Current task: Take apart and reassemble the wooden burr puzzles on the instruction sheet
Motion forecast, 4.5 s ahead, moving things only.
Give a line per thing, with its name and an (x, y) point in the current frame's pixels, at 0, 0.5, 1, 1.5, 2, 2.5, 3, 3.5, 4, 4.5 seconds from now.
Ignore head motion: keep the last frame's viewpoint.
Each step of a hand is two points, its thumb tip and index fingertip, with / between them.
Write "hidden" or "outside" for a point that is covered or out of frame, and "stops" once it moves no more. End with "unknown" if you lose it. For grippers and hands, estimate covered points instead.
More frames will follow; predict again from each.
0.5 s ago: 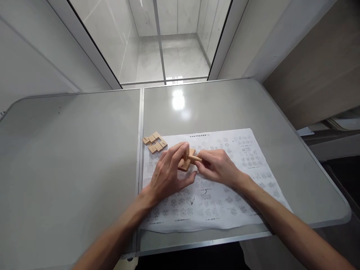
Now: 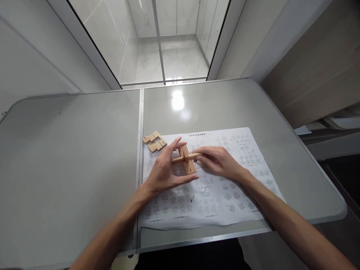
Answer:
wooden plank with cross-shaped slot: (187, 160) (187, 160) (186, 157) (169, 146) (166, 143) (174, 152) (175, 153) (181, 156) stops
wooden plank with oblong slot: (186, 157) (185, 158) (184, 155) (183, 157) (190, 143) (188, 145) (188, 146) (188, 147) (184, 163) (179, 161)
wooden plank with side notch: (188, 157) (189, 156) (189, 156) (190, 156) (192, 145) (191, 146) (191, 147) (192, 148) (189, 161) (194, 157)
left hand: (197, 178)/(184, 139) (194, 173)/(182, 142) (195, 173)/(181, 141) (181, 158)/(158, 132) (176, 152)/(163, 129) (180, 160)/(176, 138) (182, 161)/(178, 140) (183, 163)/(177, 135) (192, 178)/(190, 146) (189, 175)/(182, 145)
right hand: (197, 158)/(192, 158) (199, 155)/(194, 156) (198, 157)/(192, 156) (197, 157)/(192, 157) (202, 147)/(200, 153) (201, 149)/(199, 154) (201, 149)/(198, 153) (200, 151)/(198, 155) (197, 162)/(198, 168) (203, 155)/(205, 162)

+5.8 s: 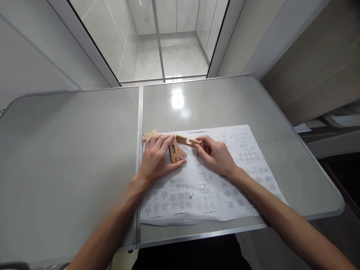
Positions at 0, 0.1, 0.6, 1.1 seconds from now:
left hand: (185, 159)/(178, 137) (184, 159)/(179, 136) (184, 155)/(177, 133) (181, 153)/(177, 133)
right hand: (196, 147)/(194, 145) (196, 147)/(193, 143) (192, 149)/(187, 140) (189, 149)/(186, 141)

